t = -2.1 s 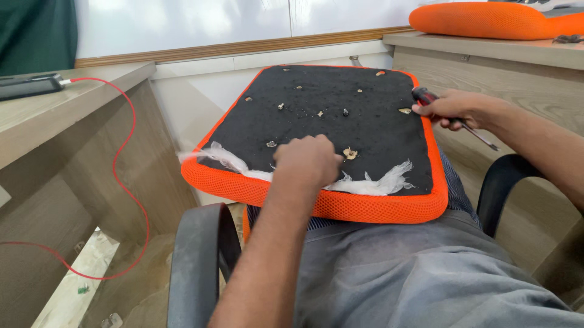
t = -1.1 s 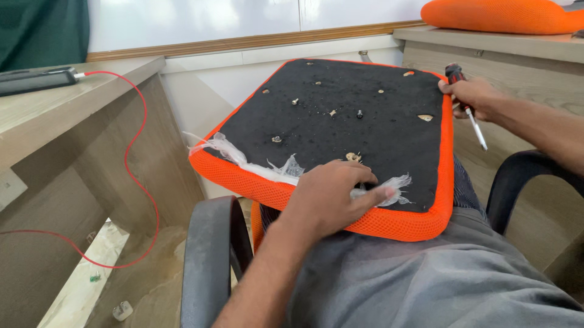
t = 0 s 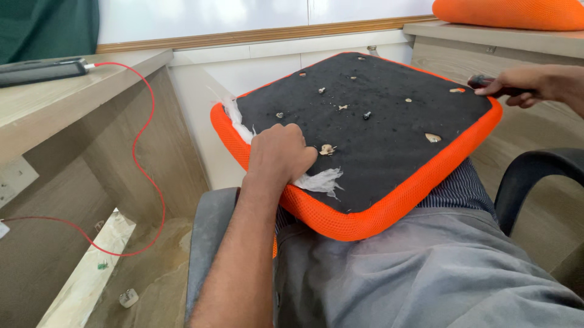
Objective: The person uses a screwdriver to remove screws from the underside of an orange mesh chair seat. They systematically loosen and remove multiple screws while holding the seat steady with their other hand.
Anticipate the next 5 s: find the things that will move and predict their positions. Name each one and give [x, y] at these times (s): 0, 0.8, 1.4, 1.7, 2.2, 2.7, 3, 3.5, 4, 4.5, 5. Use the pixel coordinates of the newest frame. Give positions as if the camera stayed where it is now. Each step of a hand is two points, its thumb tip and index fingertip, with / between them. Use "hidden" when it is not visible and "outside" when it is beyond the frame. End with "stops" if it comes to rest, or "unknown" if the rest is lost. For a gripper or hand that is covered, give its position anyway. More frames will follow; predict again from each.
red and black screwdriver: [506, 88] [503, 104] [511, 105] [480, 97] [457, 71] [451, 69] [450, 73] [453, 74] [452, 76] [442, 78] [444, 79]
small dark screw: hidden hidden hidden hidden [472, 141] [409, 152] [408, 154] stops
left hand: [304, 152]/[295, 153] [241, 132]/[216, 120] [246, 124]/[232, 115] [358, 115]/[343, 108] [366, 134]/[361, 135] [338, 129]/[340, 126] [394, 140]/[394, 140] [419, 145]/[417, 141] [415, 147]/[416, 139] stops
right hand: [477, 93]/[500, 91] [478, 113]/[513, 113] [485, 114]/[519, 120] [457, 107]/[487, 116] [430, 45]/[449, 58] [427, 46]/[465, 58] [425, 53]/[458, 68] [424, 55]/[460, 71] [423, 55]/[455, 73] [413, 51]/[431, 70] [455, 14]/[441, 57]

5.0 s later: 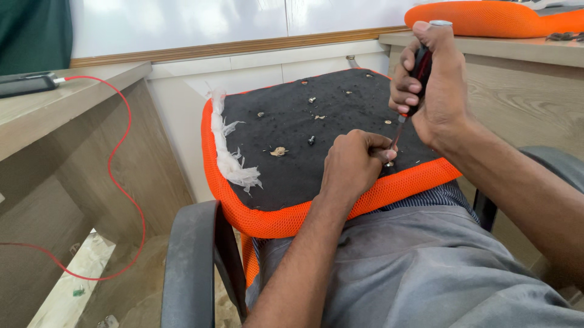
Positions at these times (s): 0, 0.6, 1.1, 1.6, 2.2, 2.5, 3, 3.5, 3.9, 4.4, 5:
red and black screwdriver: [417, 86] [400, 87] [392, 88] [400, 86] [403, 85] [408, 85] [408, 84] [405, 84] [406, 83] [410, 84] [402, 84]
left hand: [394, 151]/[393, 143] [392, 150]/[391, 146] [394, 153]/[388, 147] [394, 147]/[389, 142] [396, 138]/[395, 135] stops
right hand: [424, 27]/[414, 66] [417, 38]/[397, 54] [417, 58]/[379, 69] [427, 51]/[394, 56] [435, 52]/[400, 57] [435, 51]/[402, 48] [442, 43]/[406, 48] [435, 41]/[400, 45] [428, 45]/[409, 49] [435, 44]/[410, 50] [430, 47]/[401, 48]

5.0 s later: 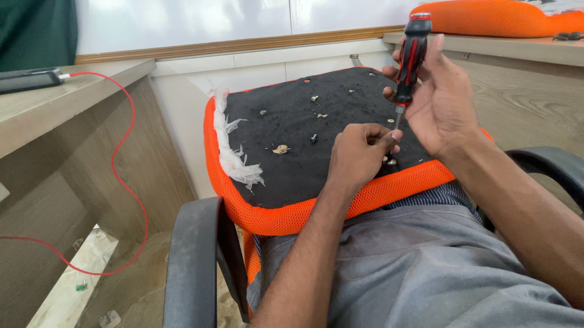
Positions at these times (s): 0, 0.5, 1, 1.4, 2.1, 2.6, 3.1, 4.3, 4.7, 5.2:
right hand: [434, 45]/[405, 46] [440, 39]/[410, 48] [442, 43]/[412, 36] [443, 42]/[421, 47] [450, 40]/[419, 42] [416, 48]/[418, 44] [426, 46]/[414, 42] [434, 42]/[416, 47] [437, 41]/[418, 43] [432, 44]/[420, 37]

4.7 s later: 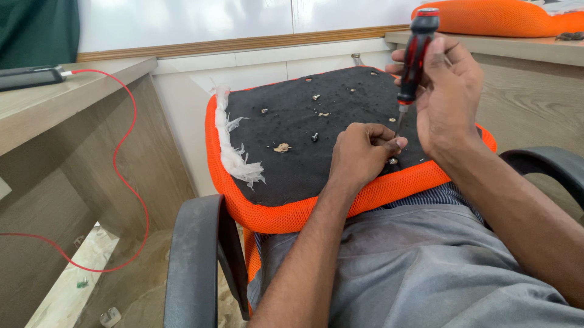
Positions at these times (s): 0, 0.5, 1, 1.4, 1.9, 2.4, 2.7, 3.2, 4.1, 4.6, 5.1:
right hand: [439, 40]/[420, 42] [434, 42]/[422, 36] [425, 47]/[414, 40] [423, 48]/[414, 40] [431, 49]/[415, 45] [434, 44]/[420, 30] [428, 46]/[416, 41] [440, 42]/[417, 40] [426, 46]/[414, 32] [414, 52]/[423, 33] [431, 42]/[414, 38]

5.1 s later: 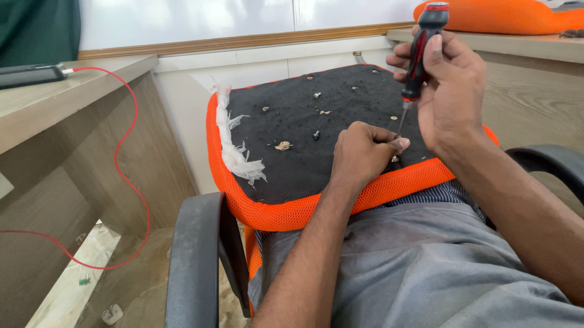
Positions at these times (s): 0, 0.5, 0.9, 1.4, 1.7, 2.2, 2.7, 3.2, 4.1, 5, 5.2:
right hand: [434, 39]/[417, 35] [451, 34]/[419, 35] [454, 38]/[417, 42] [446, 32]/[419, 32] [436, 40]/[421, 31] [440, 36]/[423, 29] [443, 30]/[422, 26] [452, 31]/[423, 32] [442, 34]/[417, 35] [429, 41]/[430, 34] [440, 28]/[422, 36]

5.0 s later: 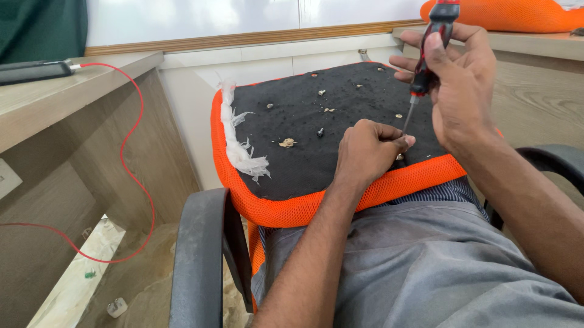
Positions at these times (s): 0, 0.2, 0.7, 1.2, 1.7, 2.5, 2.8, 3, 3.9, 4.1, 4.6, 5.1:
right hand: [436, 39]/[437, 31] [448, 25]/[429, 34] [440, 31]/[426, 25] [445, 26]/[428, 22] [459, 27]/[435, 28] [435, 32]/[423, 30] [445, 24]/[433, 22] [453, 27]/[432, 27] [443, 23]/[430, 21] [444, 27]/[430, 25] [443, 27]/[423, 21] [450, 23]/[428, 21]

